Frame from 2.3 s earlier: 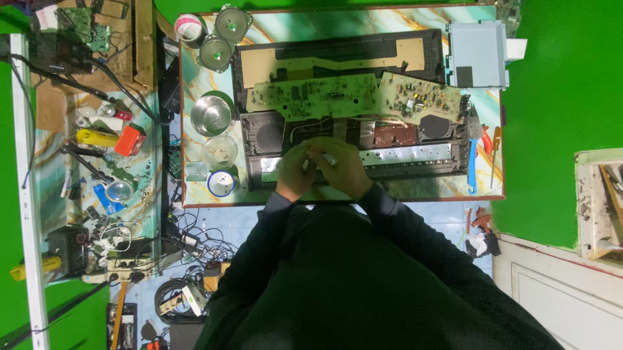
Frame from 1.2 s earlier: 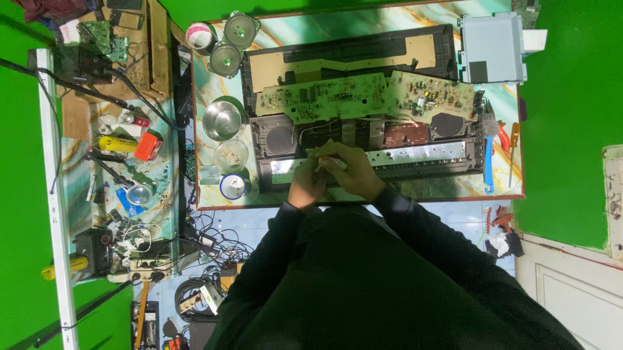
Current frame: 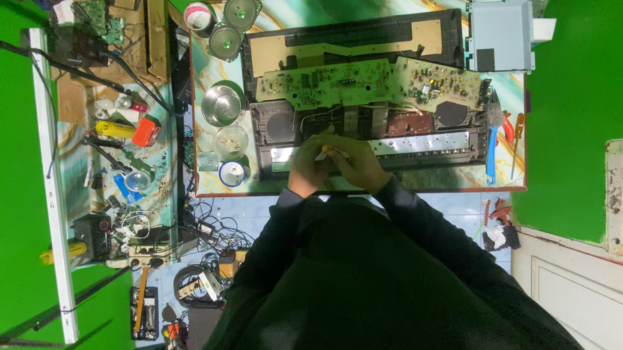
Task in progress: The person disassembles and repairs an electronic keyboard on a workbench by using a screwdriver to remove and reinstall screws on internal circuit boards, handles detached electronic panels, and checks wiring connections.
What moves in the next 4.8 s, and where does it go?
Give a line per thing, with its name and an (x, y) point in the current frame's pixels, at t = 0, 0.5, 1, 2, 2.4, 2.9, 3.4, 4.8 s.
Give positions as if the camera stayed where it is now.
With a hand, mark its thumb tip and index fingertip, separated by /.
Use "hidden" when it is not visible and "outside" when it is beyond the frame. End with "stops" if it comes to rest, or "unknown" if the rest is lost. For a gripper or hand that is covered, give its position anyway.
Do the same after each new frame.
left hand: (328, 158)/(329, 141) (329, 158)/(333, 146) (324, 157)/(328, 146) (326, 154)/(327, 141) (327, 154)/(328, 143) (325, 156)/(327, 141) (325, 153)/(326, 141) (340, 156)/(341, 153)
right hand: (330, 153)/(319, 136) (329, 156)/(321, 138) (322, 158)/(321, 145) (325, 154)/(320, 141) (323, 154)/(321, 140) (330, 149)/(321, 139) (327, 151)/(323, 135) (340, 165)/(342, 155)

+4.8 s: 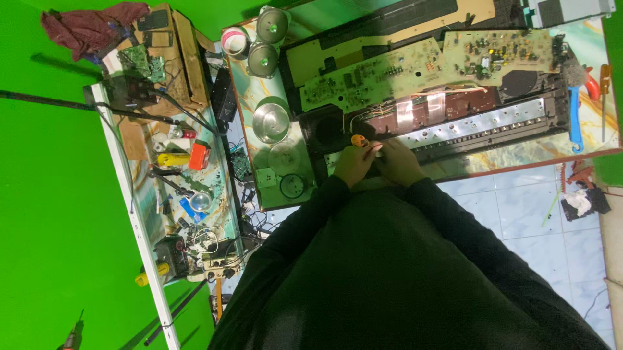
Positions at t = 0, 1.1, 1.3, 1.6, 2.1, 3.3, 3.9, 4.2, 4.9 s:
orange and black handled screwdriver: (362, 143) (369, 137) (364, 135) (360, 110) (370, 106) (366, 112) (360, 107) (362, 108) (346, 112)
left hand: (378, 149)/(378, 145) (386, 141)/(388, 134) (386, 142)/(388, 134) (375, 144)/(379, 143) (393, 142)/(394, 139) (385, 138)/(392, 139) (350, 130)/(386, 118) (351, 128)/(388, 123) (349, 132)/(378, 119)
right hand: (378, 157)/(379, 147) (394, 146)/(392, 138) (396, 144)/(395, 138) (396, 146)/(397, 140) (402, 145)/(401, 136) (409, 142)/(405, 133) (404, 155)/(397, 149) (405, 155)/(399, 147) (404, 148)/(405, 139)

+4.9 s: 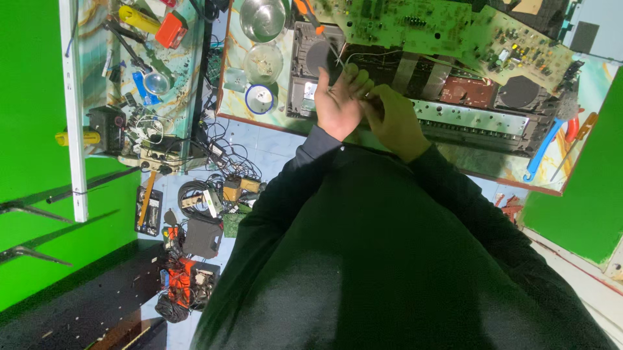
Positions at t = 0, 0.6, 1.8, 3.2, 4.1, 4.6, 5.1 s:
orange and black handled screwdriver: (324, 39) (267, 70) (70, 51) outside (325, 100) (315, 89) (304, 87)
left hand: (320, 67)/(356, 67) (274, 90)/(316, 66) (94, 97)/(109, 91) outside/(144, 14) (322, 99)/(300, 116) (311, 88)/(287, 99) (300, 87)/(277, 99)
right hand: (365, 106)/(370, 97) (333, 97)/(332, 95) (125, 86)/(125, 94) (142, 38)/(143, 37) (292, 135)/(302, 135) (280, 111)/(288, 110) (266, 112)/(277, 109)

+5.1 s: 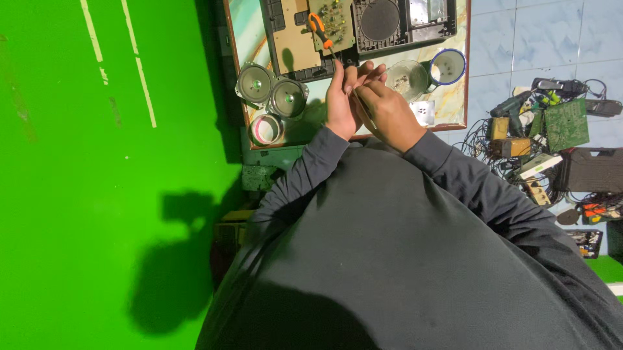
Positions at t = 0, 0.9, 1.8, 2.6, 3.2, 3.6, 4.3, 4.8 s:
orange and black handled screwdriver: (333, 54) (317, 60) (348, 27) (380, 30) (384, 33) (401, 26) outside outside
left hand: (333, 60)/(346, 91) (322, 65)/(332, 88) (348, 47)/(362, 53) (364, 50)/(367, 47) (356, 56)/(363, 44) (363, 41)/(367, 26) outside outside
right hand: (359, 108)/(357, 93) (374, 91)/(376, 82) (353, 80)/(356, 77) (358, 76)/(360, 71) (356, 79)/(357, 73) (362, 61)/(358, 55) outside outside

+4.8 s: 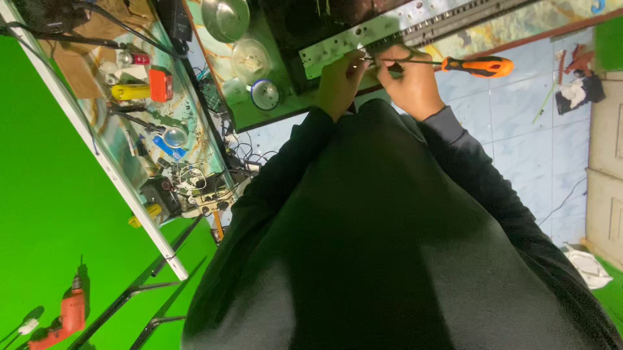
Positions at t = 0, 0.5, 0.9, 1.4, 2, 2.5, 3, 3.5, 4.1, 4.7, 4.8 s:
orange and black handled screwdriver: (443, 64) (458, 33) (445, 26) (435, 47) (408, 56) (386, 58) (380, 49) (389, 51) (422, 47) (432, 50) (434, 45)
left hand: (365, 64)/(366, 59) (372, 62)/(367, 48) (375, 59)/(373, 45) (376, 61)/(376, 48) (396, 55)/(392, 21) (399, 49)/(399, 41) (392, 47)/(392, 42) (390, 56)/(401, 41) (414, 47)/(421, 38) (420, 59)/(424, 38) (418, 54)/(422, 37)
right hand: (380, 66)/(380, 59) (395, 45)/(394, 45) (389, 42)/(392, 37) (390, 51)/(389, 48) (389, 62)/(381, 43) (382, 64)/(377, 54) (422, 29)/(414, 14) (384, 50)/(385, 24) (423, 44)/(417, 23) (437, 56)/(427, 33) (433, 50)/(424, 23)

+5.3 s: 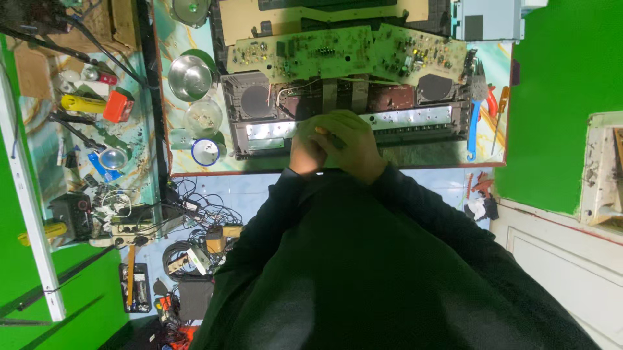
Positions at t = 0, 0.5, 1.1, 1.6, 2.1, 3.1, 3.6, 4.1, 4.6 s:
left hand: (325, 137)/(330, 130) (319, 138)/(322, 117) (313, 134)/(317, 119) (314, 133)/(319, 117) (319, 135)/(323, 118) (318, 141)/(319, 124) (322, 138)/(324, 124) (320, 140)/(317, 122) (317, 141)/(321, 129)
right hand: (319, 140)/(319, 124) (318, 135)/(322, 115) (318, 138)/(322, 122) (321, 133)/(319, 119) (323, 132)/(328, 114) (323, 140)/(324, 122) stops

